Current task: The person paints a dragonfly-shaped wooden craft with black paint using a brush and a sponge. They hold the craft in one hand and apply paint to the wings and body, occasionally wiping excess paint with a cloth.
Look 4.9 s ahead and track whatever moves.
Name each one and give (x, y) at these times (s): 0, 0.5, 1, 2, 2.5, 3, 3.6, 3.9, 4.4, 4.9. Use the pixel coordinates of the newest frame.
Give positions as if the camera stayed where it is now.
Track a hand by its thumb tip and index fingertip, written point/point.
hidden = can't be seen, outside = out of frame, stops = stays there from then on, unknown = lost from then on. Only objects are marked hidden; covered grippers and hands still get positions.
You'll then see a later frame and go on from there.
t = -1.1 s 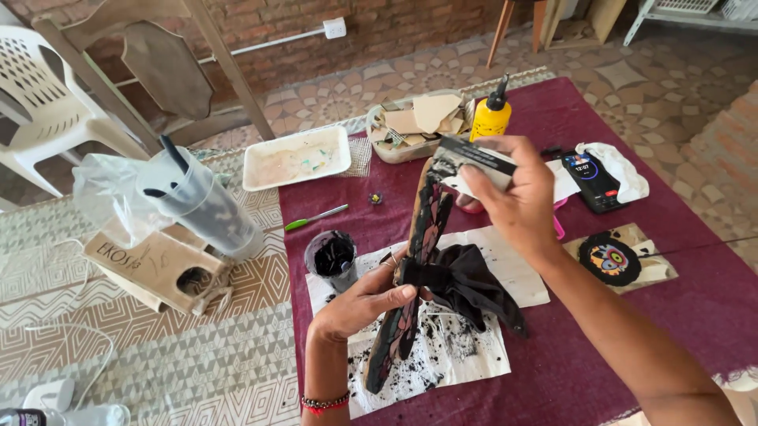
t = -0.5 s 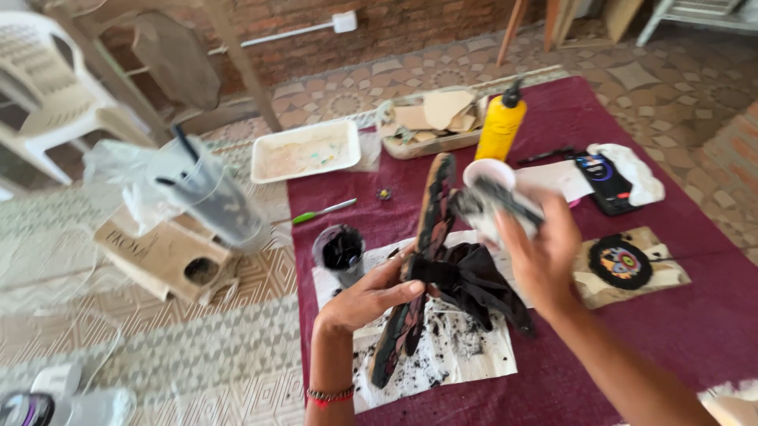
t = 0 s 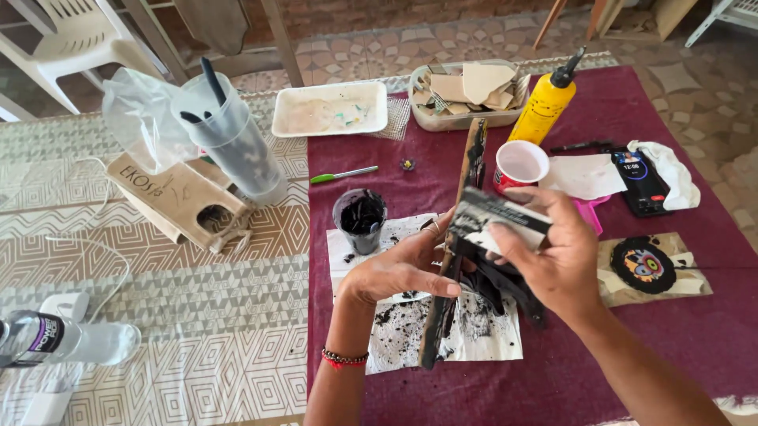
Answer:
dragonfly-shaped wooden craft: (454, 246) (454, 247) (452, 246) (453, 246) (456, 247) (453, 246) (451, 243) (451, 241) (443, 222) (445, 227)
paint-smeared plastic card: (500, 221) (482, 233) (487, 234) (499, 205) (498, 212) (505, 215) (511, 214) (513, 216) (486, 312) (486, 324)
left hand: (459, 303)/(466, 209) (455, 304)/(464, 218) (455, 299)/(461, 209) (453, 306)/(459, 221) (457, 307)/(471, 217) (448, 306)/(458, 220) (452, 302)/(464, 212) (450, 303)/(463, 214) (447, 268)/(456, 187) (445, 261)/(449, 195)
right hand: (492, 228)/(509, 192) (473, 236)/(481, 212) (480, 244)/(484, 219) (488, 212)/(497, 186) (491, 219)/(498, 188) (495, 219)/(501, 195) (501, 218)/(511, 198) (502, 224)/(511, 200) (489, 316)/(486, 297) (485, 296)/(496, 294)

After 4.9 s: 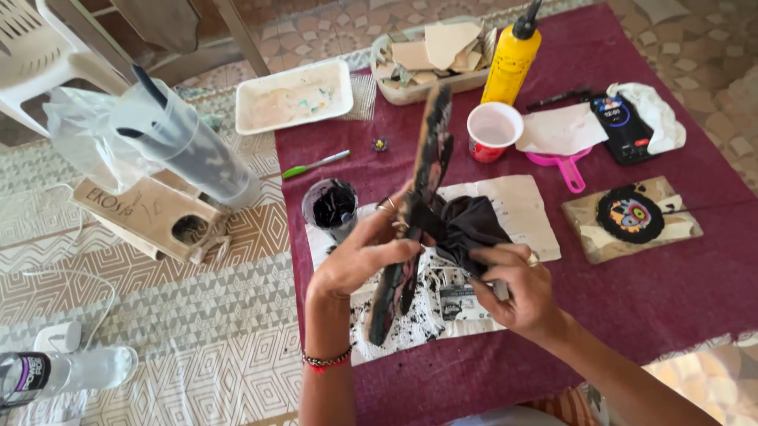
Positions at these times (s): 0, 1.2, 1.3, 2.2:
left hand: (419, 251)/(416, 181) (426, 255)/(431, 195) stops
right hand: (467, 279)/(478, 276) (463, 229)/(474, 232) (464, 217)/(475, 221) (467, 208)/(479, 209)

